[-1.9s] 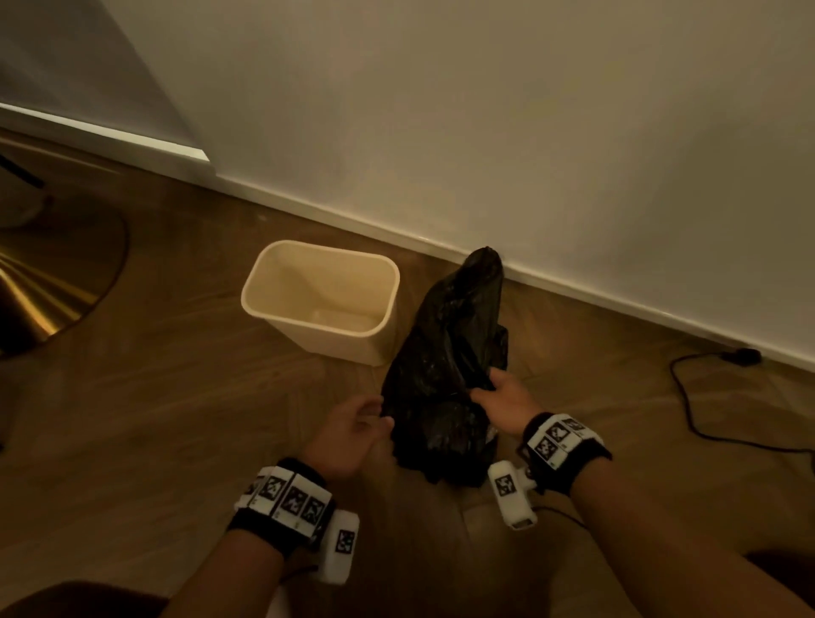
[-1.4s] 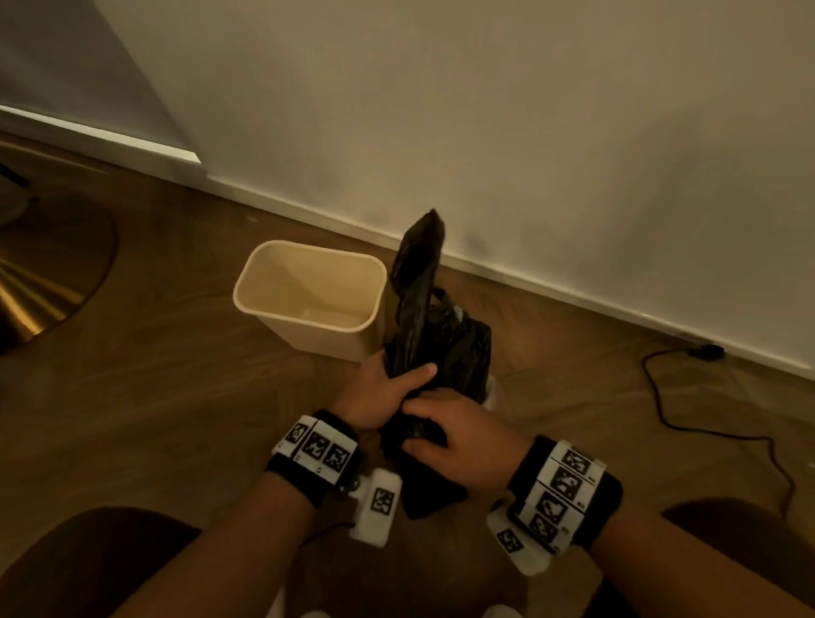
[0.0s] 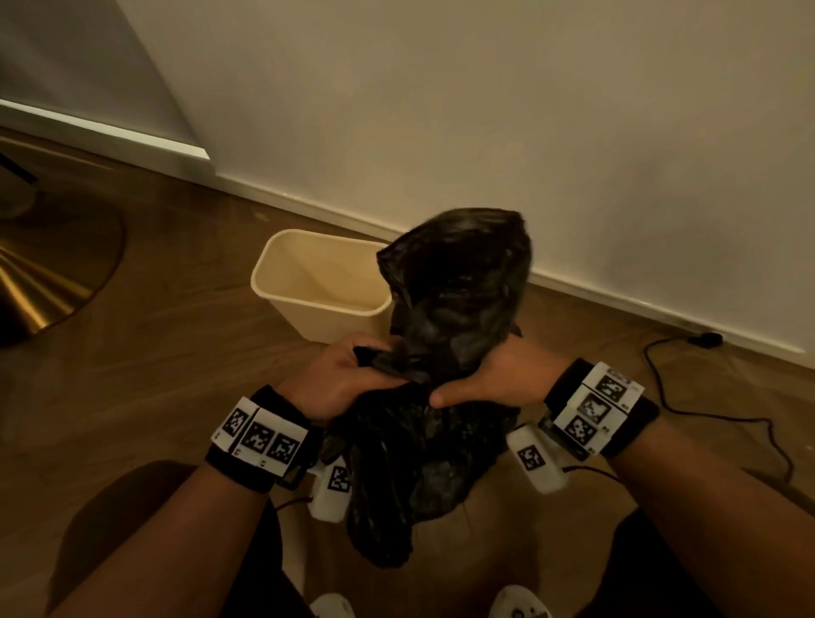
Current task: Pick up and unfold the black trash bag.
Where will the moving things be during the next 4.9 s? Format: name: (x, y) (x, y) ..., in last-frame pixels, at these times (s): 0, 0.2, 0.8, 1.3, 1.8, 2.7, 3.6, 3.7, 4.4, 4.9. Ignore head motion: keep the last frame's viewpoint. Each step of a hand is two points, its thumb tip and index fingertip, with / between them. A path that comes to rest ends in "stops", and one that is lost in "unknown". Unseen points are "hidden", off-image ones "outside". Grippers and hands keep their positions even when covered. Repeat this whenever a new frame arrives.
black trash bag: (433, 376) (421, 377) (398, 336) (425, 339) (419, 360) (437, 339) (447, 317) (447, 306) (424, 344) (397, 292)
left hand: (417, 376)/(421, 376) (368, 317)/(381, 325) (366, 334)/(340, 259) (349, 363)/(349, 357) (404, 381)/(401, 365) (424, 376)/(422, 315) (363, 325)/(369, 294) (326, 302)/(329, 279) (418, 349)/(428, 338) (309, 281)/(329, 270)
right hand: (430, 399)/(418, 337) (455, 382)/(454, 370) (493, 355)/(498, 361) (547, 312)/(552, 310) (431, 408)/(426, 311) (427, 349)/(428, 311) (467, 324)/(462, 331) (501, 308)/(499, 313) (406, 394)/(392, 395) (512, 361)/(502, 331)

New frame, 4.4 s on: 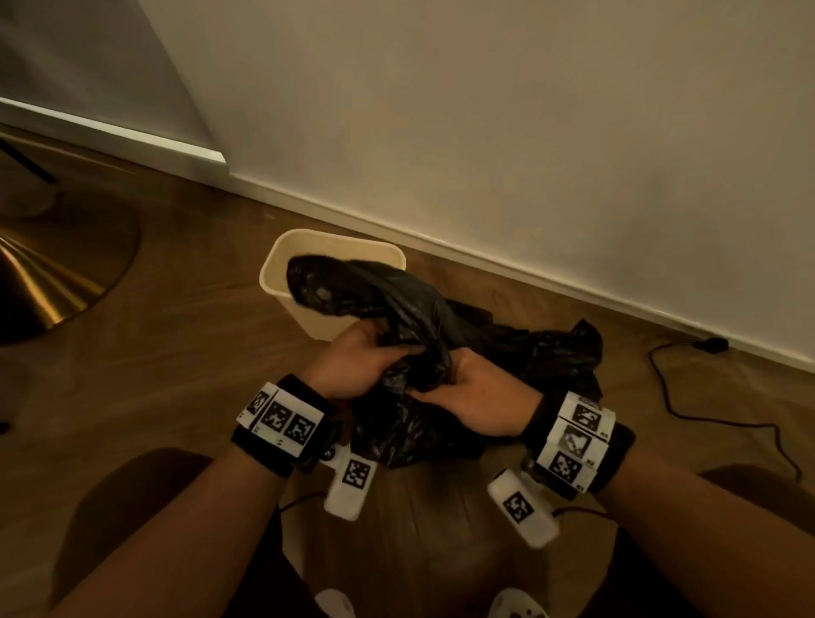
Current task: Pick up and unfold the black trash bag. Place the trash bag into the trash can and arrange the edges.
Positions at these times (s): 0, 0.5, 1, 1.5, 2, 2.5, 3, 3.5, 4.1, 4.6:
black trash bag: (427, 338) (401, 288) (425, 305) (427, 286) (422, 281) (424, 296) (453, 264) (520, 198) (411, 177) (301, 186)
left hand: (421, 343)/(431, 332) (316, 275)/(335, 265) (328, 271)/(359, 260) (260, 246)/(299, 254) (262, 264)/(297, 256) (326, 275)/(340, 261) (401, 360)/(383, 250) (343, 266)/(342, 263) (323, 257)/(298, 222) (154, 124)/(220, 147)
right hand: (408, 386)/(395, 387) (514, 357)/(504, 329) (505, 293)/(493, 280) (612, 264)/(578, 254) (581, 269)/(563, 285) (417, 408)/(434, 250) (492, 267)/(479, 265) (649, 135)/(622, 143) (509, 102)/(484, 110) (355, 152)/(348, 156)

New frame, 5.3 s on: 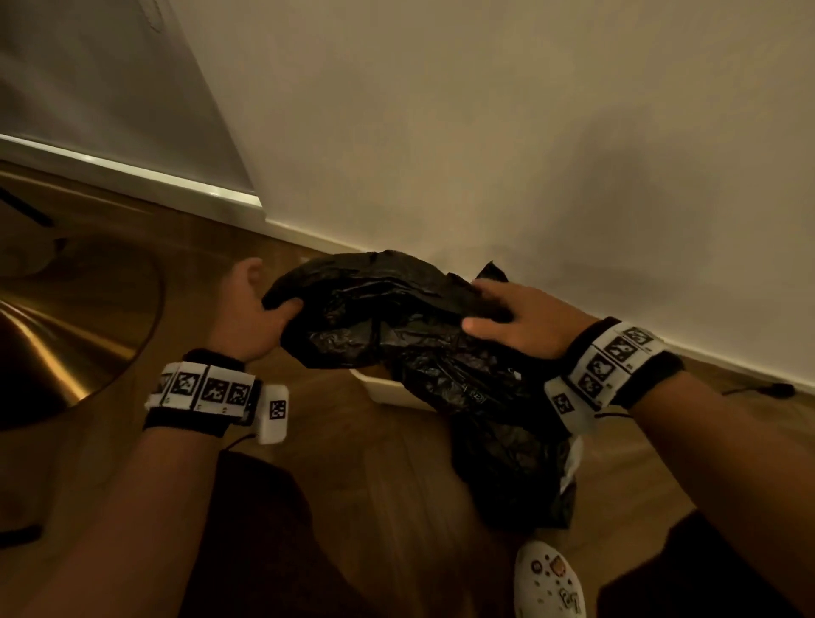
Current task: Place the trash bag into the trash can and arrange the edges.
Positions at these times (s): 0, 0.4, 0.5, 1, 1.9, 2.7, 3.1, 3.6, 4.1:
black trash bag: (407, 325) (415, 332) (419, 340) (448, 317) (423, 368) (416, 360) (418, 373) (421, 398) (409, 387)
left hand: (300, 300)/(270, 264) (423, 385)/(443, 343) (398, 386)/(430, 369) (398, 359)/(409, 345) (383, 369)/(355, 304) (371, 345)/(346, 321) (358, 360)/(354, 324) (345, 383)/(348, 353) (394, 413)/(390, 398)
right hand: (463, 319)/(461, 286) (482, 337)/(500, 350) (501, 309)/(505, 318) (529, 244)/(529, 236) (490, 338)/(501, 313) (479, 306)/(487, 292) (487, 330)/(496, 318) (511, 332)/(494, 316) (439, 424)/(433, 390)

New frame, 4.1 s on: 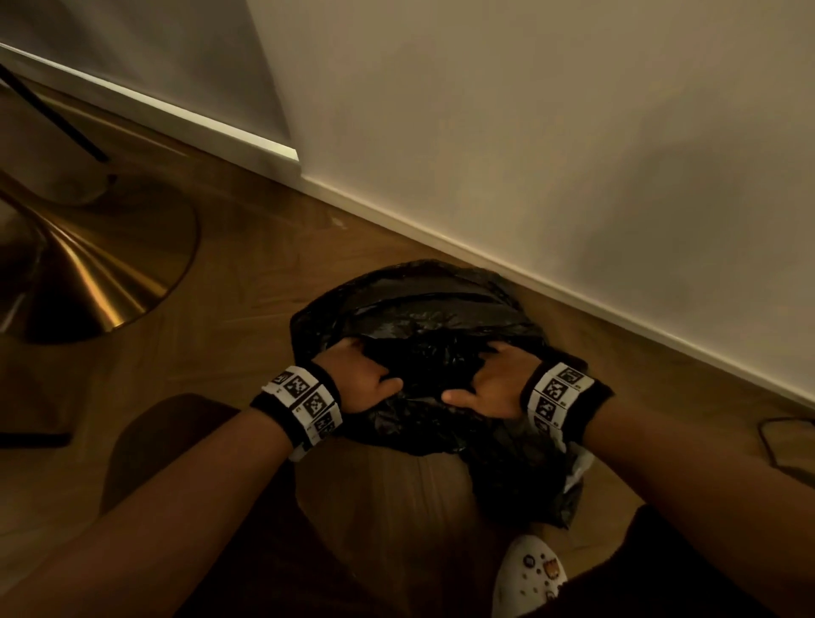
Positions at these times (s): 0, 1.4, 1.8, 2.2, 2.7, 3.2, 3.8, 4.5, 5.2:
black trash bag: (420, 357) (409, 368) (410, 301) (417, 289) (439, 279) (434, 274) (421, 296) (438, 306) (425, 298)
left hand: (401, 380)/(401, 365) (358, 342)/(361, 335) (361, 299)/(369, 293) (413, 341)/(403, 327) (416, 273)/(388, 252) (373, 288)/(367, 263) (383, 306)/(376, 295) (386, 314)/(384, 292) (378, 309)/(375, 287)
right hand: (445, 396)/(446, 364) (443, 399)/(433, 393) (407, 328)/(411, 295) (445, 251)/(439, 249) (419, 325)/(411, 309) (430, 310)/(438, 297) (416, 293)/(419, 281) (448, 320)/(455, 305) (424, 296)/(410, 317)

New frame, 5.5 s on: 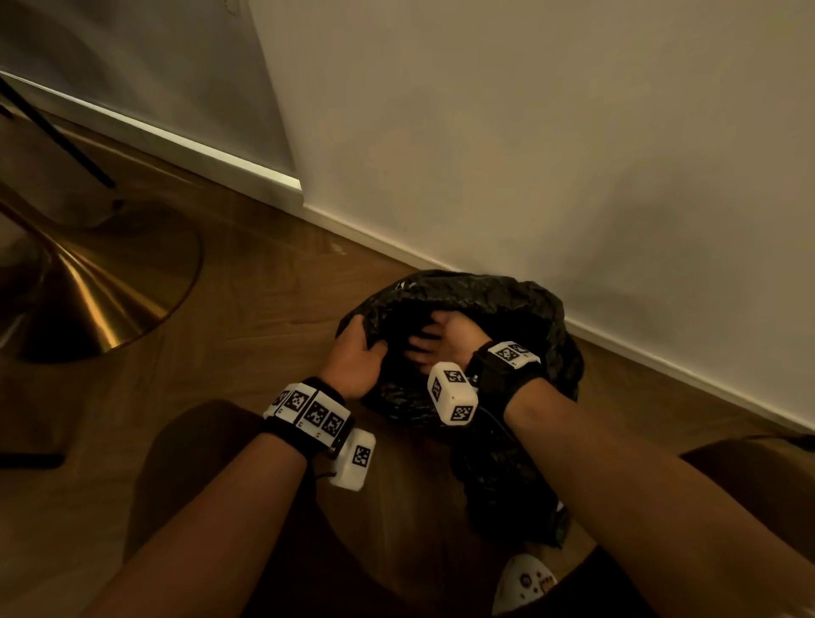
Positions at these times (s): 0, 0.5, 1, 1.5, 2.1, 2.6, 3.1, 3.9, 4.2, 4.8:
black trash bag: (446, 338) (454, 328) (439, 334) (437, 348) (425, 335) (413, 359) (396, 344) (399, 335) (401, 337) (399, 330)
left hand: (384, 336)/(381, 314) (391, 345)/(397, 309) (383, 337)/(384, 308) (378, 343)/(382, 318) (376, 339)/(377, 320) (340, 336)/(338, 326) (335, 380)/(346, 380) (345, 378)/(357, 384) (348, 384)/(354, 394) (337, 391)/(341, 391)
right hand: (429, 316)/(416, 326) (436, 304)/(417, 312) (431, 313)/(426, 319) (436, 321)/(442, 324) (415, 342)/(410, 362) (488, 300)/(487, 301) (474, 359)/(478, 375) (475, 375)/(472, 393) (468, 392)/(466, 402) (477, 391)/(472, 395)

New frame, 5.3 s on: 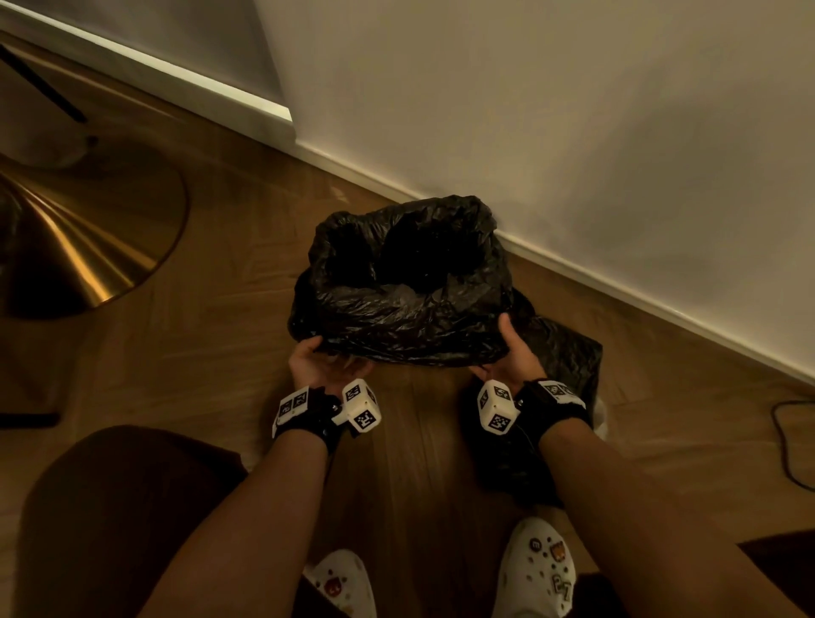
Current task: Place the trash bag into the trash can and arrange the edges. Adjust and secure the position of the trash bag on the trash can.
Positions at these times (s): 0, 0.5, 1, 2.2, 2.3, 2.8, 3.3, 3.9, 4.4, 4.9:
black trash bag: (405, 283) (405, 278) (400, 277) (398, 262) (398, 261) (399, 263) (398, 262) (399, 255) (403, 250) (393, 302)
left hand: (326, 337)/(339, 332) (343, 342)/(351, 336) (360, 319)/(365, 336) (334, 317)/(347, 315) (327, 319)/(337, 317) (315, 315)/(316, 320) (306, 290)/(314, 291) (311, 299)/(306, 297) (335, 271)/(329, 261) (321, 337)/(326, 297)
right hand: (496, 313)/(476, 332) (508, 335)/(493, 325) (479, 305)/(465, 321) (496, 272)/(470, 288) (490, 269)/(471, 288) (486, 300)/(489, 304) (494, 287)/(490, 288) (498, 294)/(492, 286) (467, 254)/(478, 276) (463, 312)/(467, 310)

